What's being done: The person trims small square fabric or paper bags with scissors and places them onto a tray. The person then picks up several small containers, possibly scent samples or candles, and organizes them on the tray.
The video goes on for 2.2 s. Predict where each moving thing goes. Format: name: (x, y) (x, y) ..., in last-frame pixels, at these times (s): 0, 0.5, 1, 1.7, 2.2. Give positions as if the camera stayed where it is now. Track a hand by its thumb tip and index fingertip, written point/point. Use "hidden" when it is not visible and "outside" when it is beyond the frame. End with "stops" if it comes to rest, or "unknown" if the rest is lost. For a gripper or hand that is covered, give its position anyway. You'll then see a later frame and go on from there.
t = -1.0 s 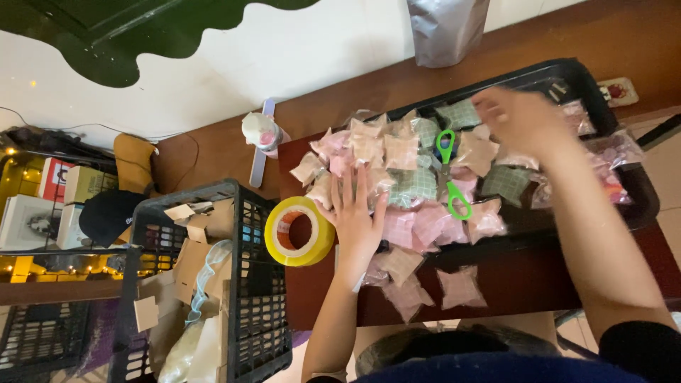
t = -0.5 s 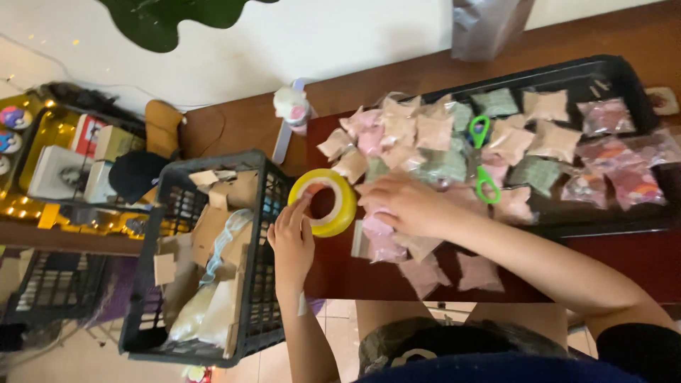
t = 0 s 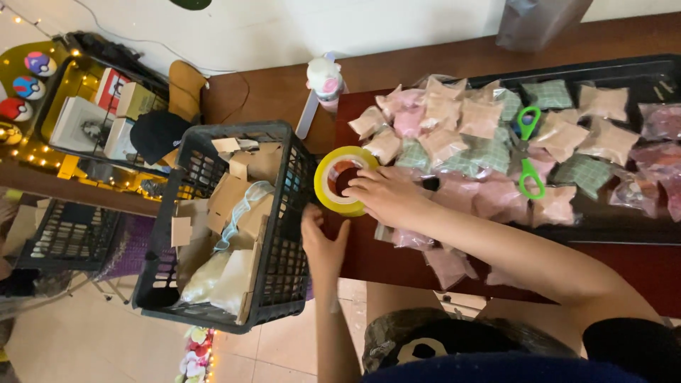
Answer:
left hand: (348, 223)/(308, 201) (346, 218)/(337, 217) (348, 221)/(342, 220) (324, 220)/(321, 224) (323, 239)/(327, 243)
right hand: (368, 211)/(348, 192) (363, 209)/(349, 195) (352, 216)/(330, 200) (349, 219)/(345, 193) (366, 226)/(352, 189)

